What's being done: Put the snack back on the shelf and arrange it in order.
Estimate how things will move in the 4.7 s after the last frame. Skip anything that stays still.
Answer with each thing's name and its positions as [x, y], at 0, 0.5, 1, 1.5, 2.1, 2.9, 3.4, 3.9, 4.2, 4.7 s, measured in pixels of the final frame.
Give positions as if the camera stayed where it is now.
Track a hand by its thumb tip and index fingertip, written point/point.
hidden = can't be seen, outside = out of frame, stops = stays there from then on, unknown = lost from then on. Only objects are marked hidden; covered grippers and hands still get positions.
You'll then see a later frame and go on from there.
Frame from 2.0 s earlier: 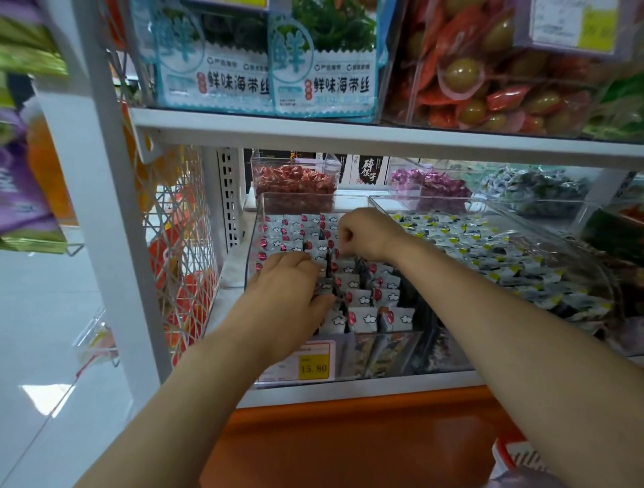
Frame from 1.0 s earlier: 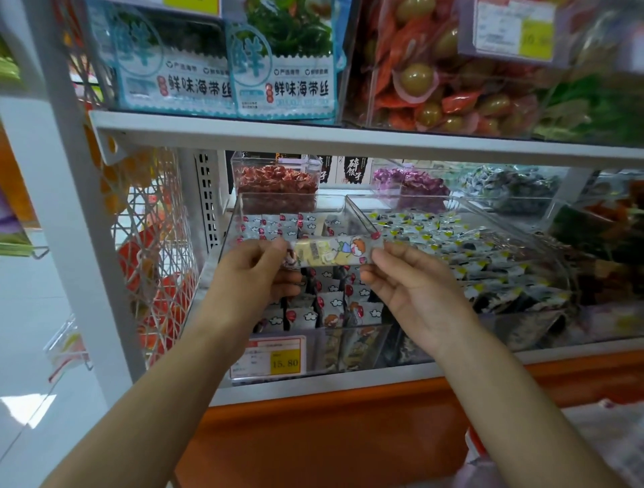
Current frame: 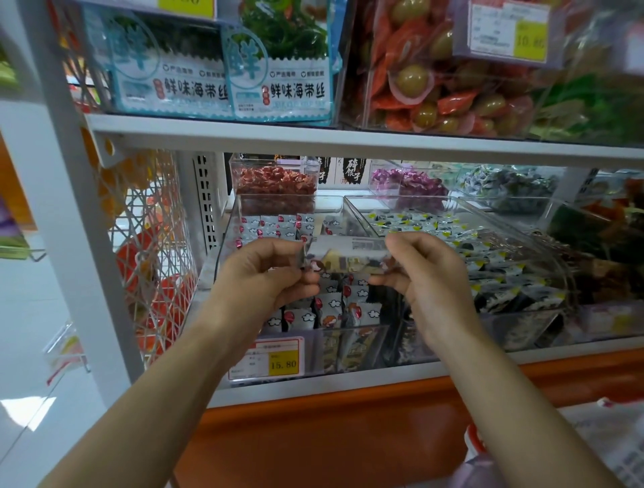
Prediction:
cartoon-printed snack packet: [347, 256] [339, 263] [337, 279] [330, 250] [377, 236] [317, 231] [314, 242] [309, 247] hidden hidden
left hand: [299, 267]/[309, 258] [308, 260]/[311, 226] [312, 253]/[306, 270] [286, 227]/[295, 250] [335, 264]/[320, 238] [331, 282]/[319, 256] [331, 284]/[320, 268] [321, 284]/[305, 263] [318, 283]/[303, 262] [302, 259]/[290, 248]
right hand: [384, 238]/[380, 251] [365, 254]/[358, 252] [357, 253]/[355, 273] [348, 262]/[347, 227] [388, 225]/[394, 218] [306, 219]/[320, 210] [301, 240]/[308, 223] [317, 238]/[303, 243] [328, 215]/[314, 218] [336, 197]/[334, 202]

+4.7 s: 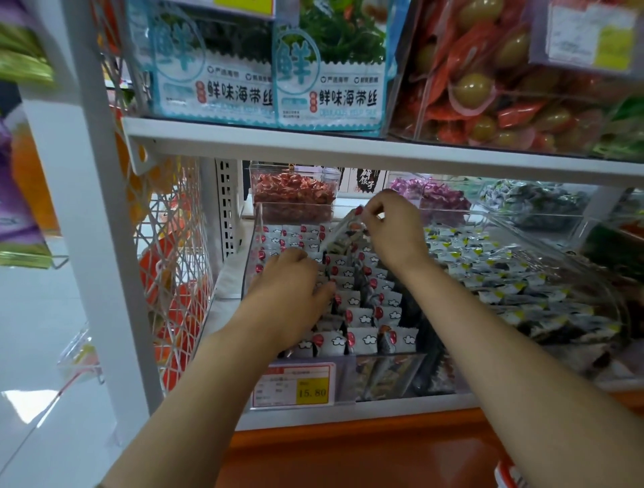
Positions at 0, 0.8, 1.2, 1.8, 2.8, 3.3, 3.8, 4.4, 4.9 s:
cartoon-printed snack packet: [342, 231] [366, 260] [380, 267] [375, 278] [376, 297] [380, 271] [403, 231] [344, 238] [328, 251]
left hand: [332, 276]/[317, 263] [316, 250]/[311, 267] [339, 277]/[327, 264] [345, 270]/[325, 270] [353, 272]/[348, 283] [340, 259]/[345, 260] [357, 260]/[337, 263] [353, 277]/[337, 270] [340, 277]/[328, 252]
right hand: [366, 209]/[364, 215] [413, 273]/[412, 262] [433, 253]/[428, 261] [409, 272]/[404, 256] [406, 266]/[405, 287] [399, 268]/[397, 243] [407, 222]/[416, 224] [342, 229]/[345, 221] [338, 242]/[320, 251]

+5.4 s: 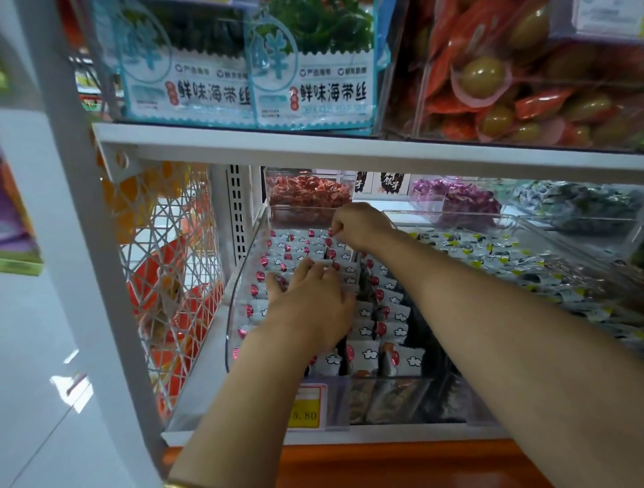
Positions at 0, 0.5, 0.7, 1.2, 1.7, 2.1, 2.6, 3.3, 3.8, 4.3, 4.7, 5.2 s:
cartoon-printed snack packet: hidden [353, 222] [364, 249] [366, 278] [376, 270] [370, 265] [383, 274] [389, 305] [376, 323] [382, 319] [369, 282] [375, 219]
left hand: [348, 282]/[334, 262] [309, 266]/[308, 257] [311, 261]/[304, 248] [302, 254]/[302, 282] [316, 274]/[321, 271] [308, 280]/[312, 265] [336, 281]/[333, 258] [357, 300]/[368, 262] [348, 290]/[340, 323] [348, 304]/[355, 297] [321, 254]/[336, 278] [357, 264]/[335, 271]
right hand: [339, 231]/[335, 233] [382, 199]/[378, 206] [409, 225]/[408, 233] [425, 297]/[417, 287] [440, 273]/[432, 277] [425, 283]/[427, 270] [432, 272]/[433, 276] [426, 277]/[420, 284] [408, 285]/[397, 299] [410, 282]/[410, 286] [397, 289]/[396, 256] [387, 204]/[389, 200]

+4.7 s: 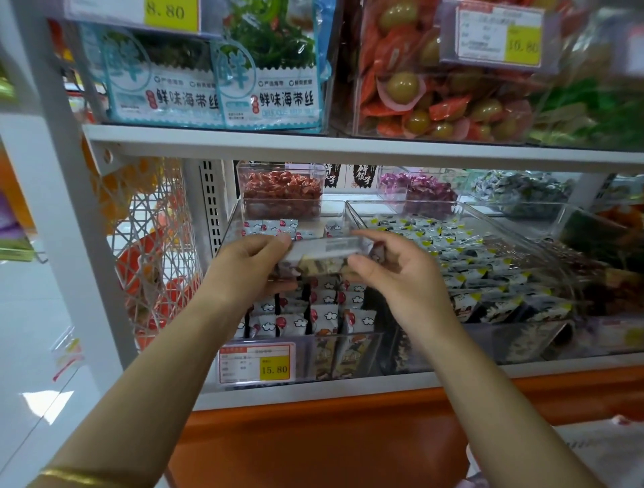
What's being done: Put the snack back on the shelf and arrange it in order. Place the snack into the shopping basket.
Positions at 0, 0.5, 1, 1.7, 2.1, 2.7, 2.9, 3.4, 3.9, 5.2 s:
cartoon-printed snack packet: [327, 256] [336, 206] [320, 210] [314, 231] hidden hidden hidden hidden hidden hidden
cartoon-printed snack packet: hidden hidden hidden hidden [312, 210] [303, 210] [307, 202] [327, 296] [325, 295] outside
left hand: [287, 235]/[300, 255] [324, 247]/[304, 256] [324, 251]/[312, 251] [321, 253]/[315, 244] [312, 263]/[300, 241] [303, 253]/[295, 250] [297, 248]/[288, 223] [308, 311]/[307, 279] [317, 316]/[318, 293] [639, 461]/[602, 401]
right hand: [350, 260]/[348, 233] [346, 193]/[348, 190] [326, 192]/[328, 187] [308, 222]/[310, 213] [322, 207]/[316, 204] [320, 195]/[320, 199] [342, 185]/[339, 193] [367, 248]/[362, 250] [350, 264]/[348, 262] outside

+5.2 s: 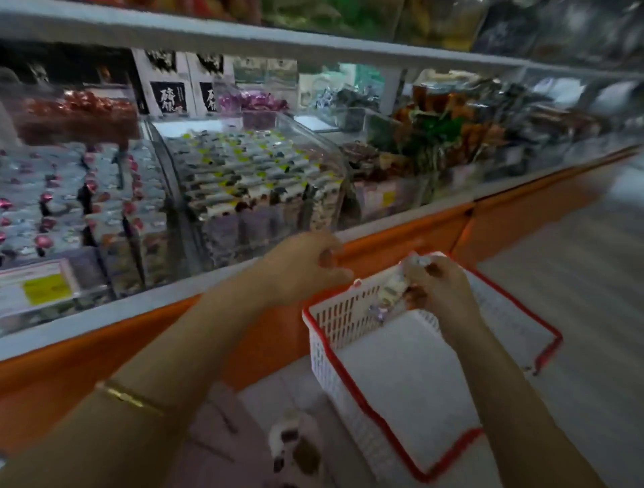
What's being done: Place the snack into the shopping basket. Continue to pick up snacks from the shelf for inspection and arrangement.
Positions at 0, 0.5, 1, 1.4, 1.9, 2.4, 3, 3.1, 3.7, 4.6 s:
cartoon-printed snack packet: [393, 290] [365, 381] [360, 376] [351, 387] hidden hidden hidden hidden hidden hidden
cartoon-printed snack packet: [151, 252] [151, 252] [151, 252] [151, 252] [151, 252] [145, 220] [98, 148] [95, 146] [112, 152] [120, 178]
left hand: [356, 265]/[348, 238] [331, 312]/[326, 293] [330, 308]/[327, 289] [246, 237]/[256, 232] [86, 210]/[90, 202] [87, 185]/[97, 171] [33, 154]/[56, 165] [16, 150]/[34, 165] [52, 174]/[42, 163] [80, 167]/[75, 163]
right hand: [403, 260]/[406, 266] [362, 374]/[366, 381] [374, 371]/[375, 371] [281, 193]/[273, 192] [127, 201]/[134, 198] [133, 184]/[140, 185] [153, 133]/[144, 132] [155, 145]/[148, 137] [164, 129]/[155, 132] [132, 144]/[130, 152]

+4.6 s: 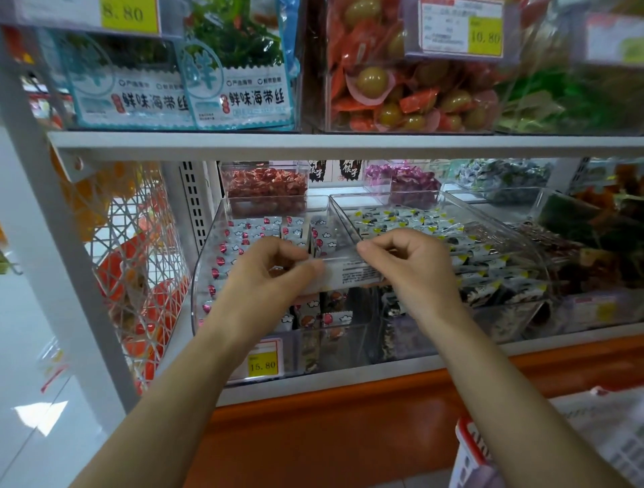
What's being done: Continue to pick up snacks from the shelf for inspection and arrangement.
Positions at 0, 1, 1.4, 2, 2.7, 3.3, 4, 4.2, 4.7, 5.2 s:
cartoon-printed snack packet: [339, 273] [370, 244] [376, 259] [342, 314] [340, 334] hidden hidden hidden hidden hidden
cartoon-printed snack packet: hidden hidden hidden hidden [330, 292] [351, 252] [325, 245] [330, 246] [333, 256] [345, 275]
left hand: [316, 262]/[310, 257] [323, 262]/[317, 264] [325, 300]/[341, 288] [312, 292]/[327, 271] [299, 295]/[319, 267] [309, 257]/[315, 239] [278, 249]/[274, 244] [291, 244]/[297, 253] [299, 248]/[311, 240] [321, 270]/[329, 256]
right hand: [356, 243]/[357, 253] [392, 232]/[393, 227] [392, 239]/[400, 231] [325, 309]/[327, 276] [319, 288]/[321, 277] [393, 226]/[393, 232] [367, 256]/[363, 238] [372, 256]/[372, 235] [361, 256]/[358, 236] [364, 247]/[365, 257]

